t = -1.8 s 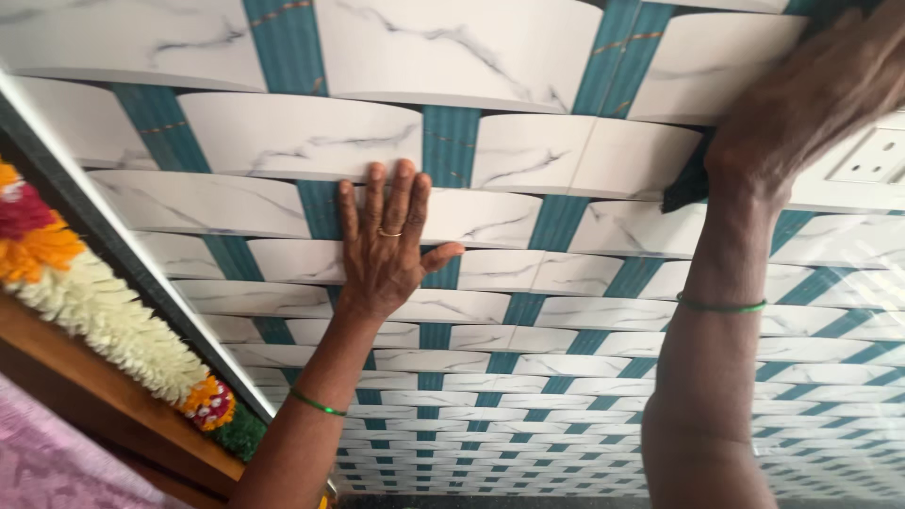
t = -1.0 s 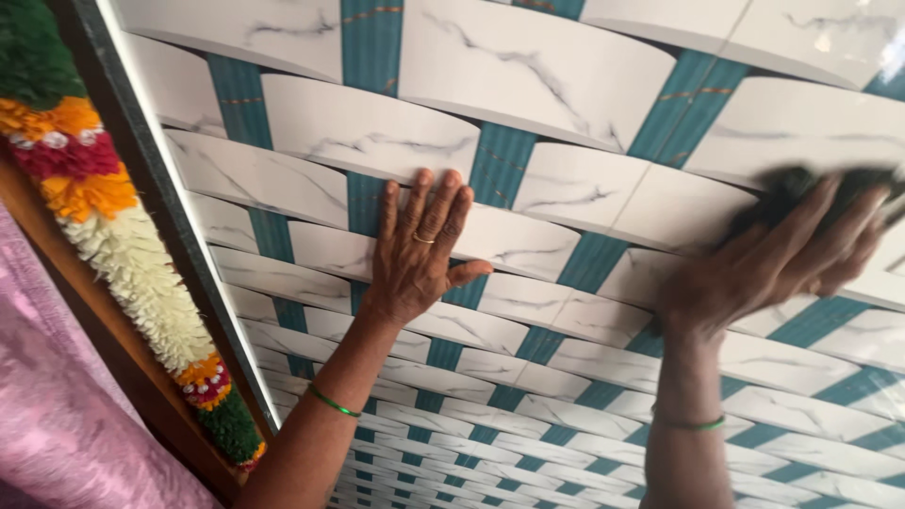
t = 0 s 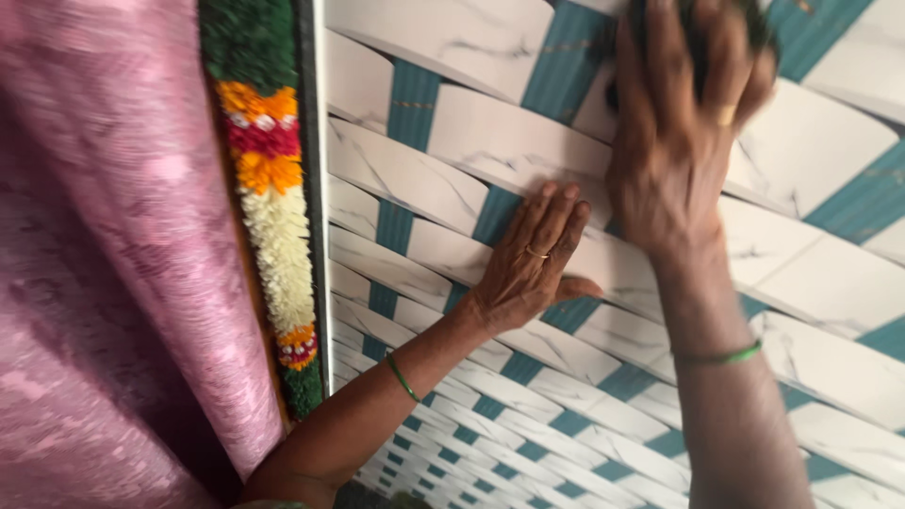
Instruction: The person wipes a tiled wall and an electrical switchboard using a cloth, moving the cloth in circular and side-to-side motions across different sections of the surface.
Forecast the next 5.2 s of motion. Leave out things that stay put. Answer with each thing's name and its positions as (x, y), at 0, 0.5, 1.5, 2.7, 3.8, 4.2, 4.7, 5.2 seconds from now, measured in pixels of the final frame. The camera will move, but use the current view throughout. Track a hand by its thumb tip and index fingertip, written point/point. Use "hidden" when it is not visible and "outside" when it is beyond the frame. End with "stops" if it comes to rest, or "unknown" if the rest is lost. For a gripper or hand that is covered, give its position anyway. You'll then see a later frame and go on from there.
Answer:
dark green cloth: (690, 40) (565, 63) hidden outside outside (550, 153) (778, 58) (800, 106)
left hand: (608, 293)/(588, 202) (598, 241)/(565, 108) unknown
right hand: (639, 99)/(630, 44) (560, 119)/(589, 80) (679, 103)/(729, 22) (697, 101)/(743, 13) (664, 103)/(704, 27) (768, 67)/outside outside outside

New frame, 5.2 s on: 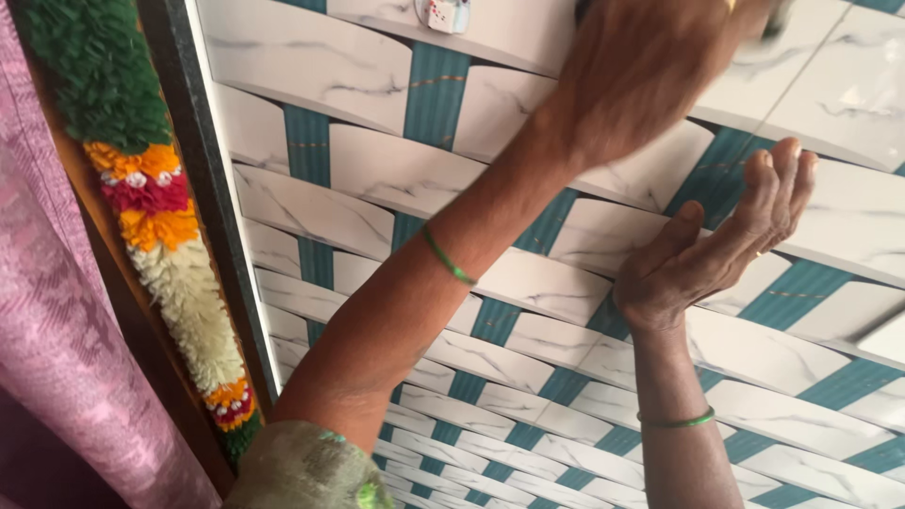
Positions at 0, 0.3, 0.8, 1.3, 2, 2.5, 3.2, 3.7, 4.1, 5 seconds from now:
dark green cloth: (576, 119) (594, 136) (618, 133) (696, 128) (800, 122) (671, 233) (527, 117) (733, 262) (730, 248) (756, 345)
right hand: (697, 201)/(758, 155) (710, 228)/(720, 191) (696, 280)/(697, 249) (704, 287)/(704, 264) (698, 313)/(697, 305) (667, 316)/(671, 297) (669, 333)/(665, 341) (721, 368)/(748, 340) (647, 306)/(707, 262) (741, 367)/(762, 336)

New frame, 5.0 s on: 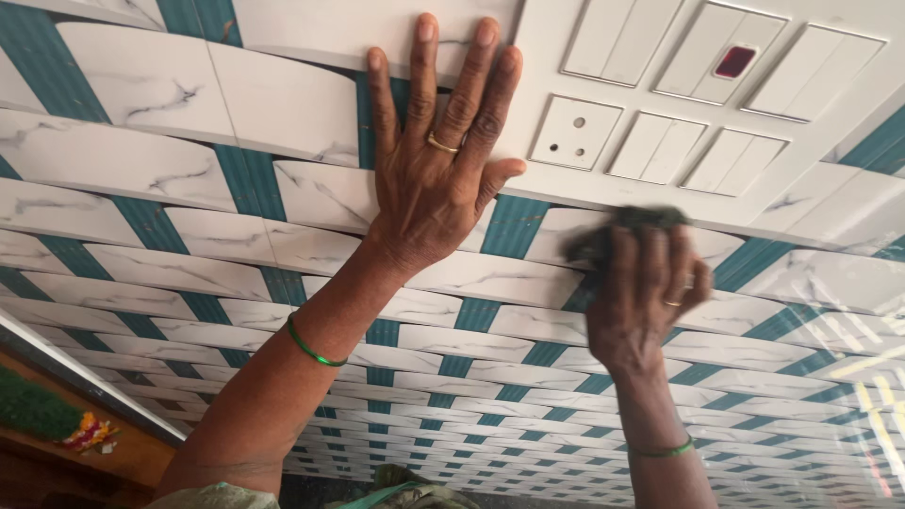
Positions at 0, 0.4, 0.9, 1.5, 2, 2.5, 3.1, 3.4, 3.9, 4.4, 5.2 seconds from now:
dark green cloth: (622, 238) (676, 253) (540, 181) (754, 239) (845, 171) outside (784, 229) outside (838, 166) (710, 260) outside
left hand: (521, 163)/(514, 62) (534, 195)/(506, 72) (506, 166)/(509, 73) (519, 171)/(520, 73) (514, 162)/(513, 64) (513, 160)/(512, 64) (509, 161)/(507, 67) (508, 155)/(505, 61) (504, 158)/(502, 64) (499, 155)/(498, 63) (490, 152)/(488, 62)
right hand: (615, 263)/(623, 228) (638, 275)/(704, 244) (540, 254)/(525, 201) (721, 260)/(750, 231) (820, 193)/(854, 145) (903, 152)/outside (746, 255)/(813, 229) outside (798, 203)/(846, 151) (682, 287)/(716, 254) outside

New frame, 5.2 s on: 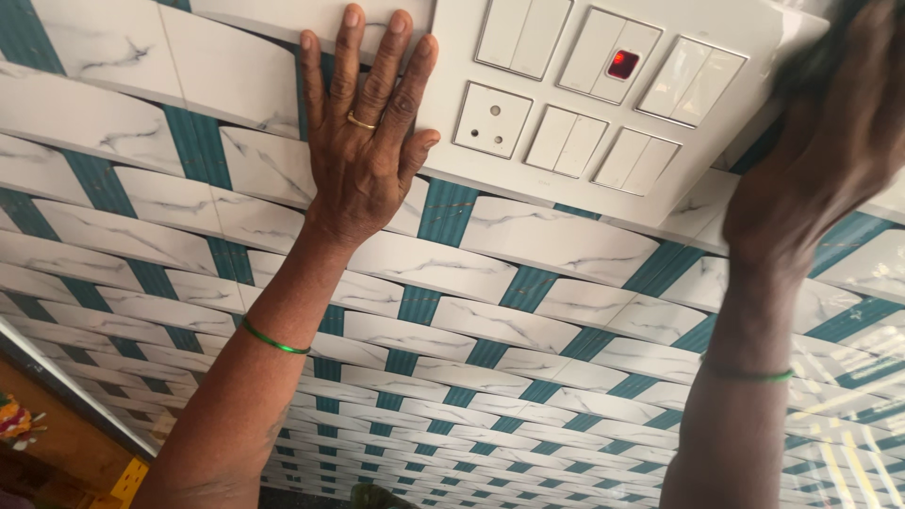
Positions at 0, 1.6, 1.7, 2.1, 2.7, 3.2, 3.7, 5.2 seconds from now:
dark green cloth: (820, 59) hidden hidden (846, 39) outside outside (740, 94) (728, 204)
left hand: (434, 133)/(433, 48) (411, 137)/(401, 47) (413, 138)/(404, 48) (413, 134)/(401, 42) (409, 136)/(393, 48) (410, 137)/(397, 47) (409, 135)/(396, 45) (433, 161)/(425, 75)

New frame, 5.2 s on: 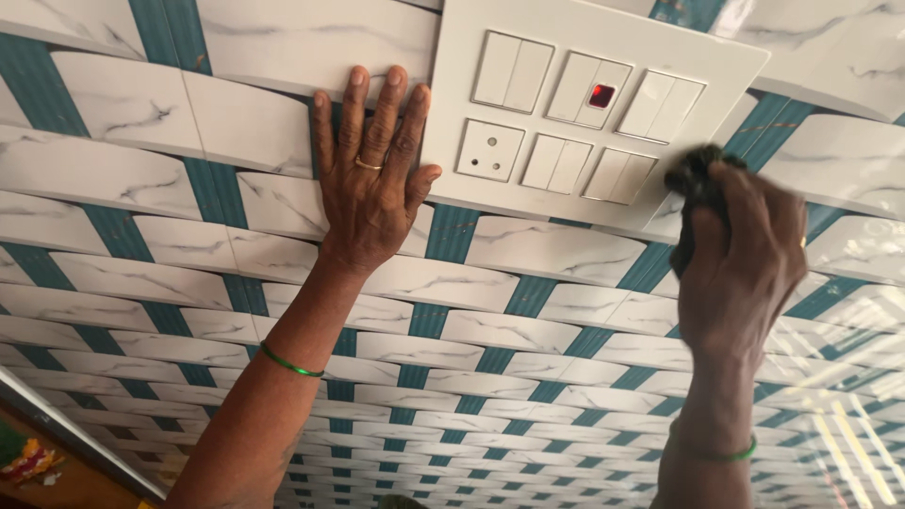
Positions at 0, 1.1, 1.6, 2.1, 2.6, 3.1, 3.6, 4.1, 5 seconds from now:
dark green cloth: (699, 184) (689, 180) (415, 118) (682, 148) (566, 199) (629, 82) (530, 241) (515, 112) (500, 60)
left hand: (437, 167)/(424, 92) (418, 165)/(386, 95) (416, 162)/(386, 93) (419, 161)/(385, 97) (421, 164)/(392, 97) (421, 165)/(396, 98) (422, 163)/(396, 102) (415, 169)/(398, 104) (408, 164)/(380, 104)
right hand: (706, 206)/(719, 171) (701, 199)/(701, 169) (440, 144)/(433, 116) (677, 170)/(694, 136) (573, 246)/(569, 190) (643, 115)/(648, 73) (549, 266)/(537, 229) (533, 146)/(522, 100) (519, 92)/(516, 50)

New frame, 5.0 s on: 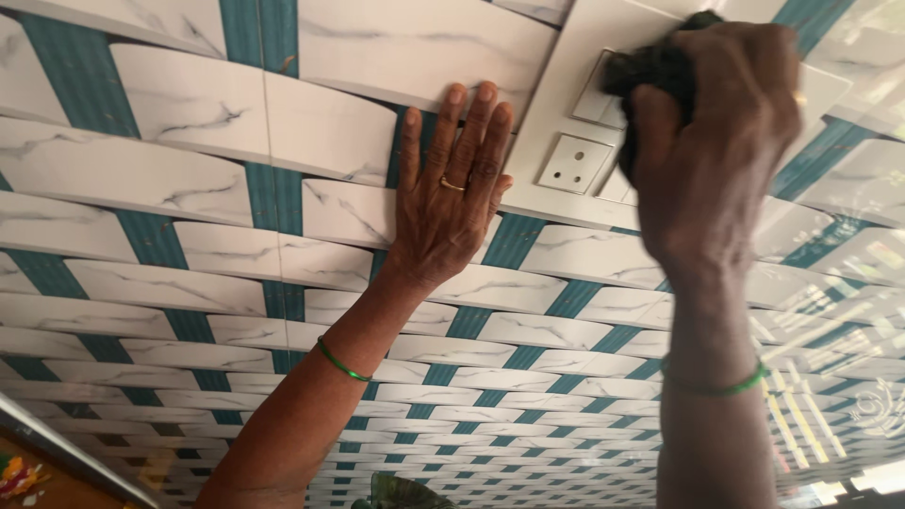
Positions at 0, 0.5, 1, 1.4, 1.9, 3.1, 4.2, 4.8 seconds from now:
dark green cloth: (655, 78) (509, 146) (529, 57) (702, 27) (837, 88) (688, 243) (507, 35) (533, 226)
left hand: (510, 170)/(504, 111) (463, 173)/(423, 109) (502, 182)/(460, 113) (509, 184)/(465, 117) (500, 185)/(466, 117) (486, 178)/(465, 117) (465, 225)/(375, 130) (528, 262)/(522, 166)
right hand: (669, 110)/(678, 69) (527, 207)/(512, 157) (543, 111)/(546, 63) (715, 39)/(691, 28) (821, 125)/(864, 75) (678, 247)/(700, 237) (495, 122)/(514, 42) (536, 266)/(528, 233)

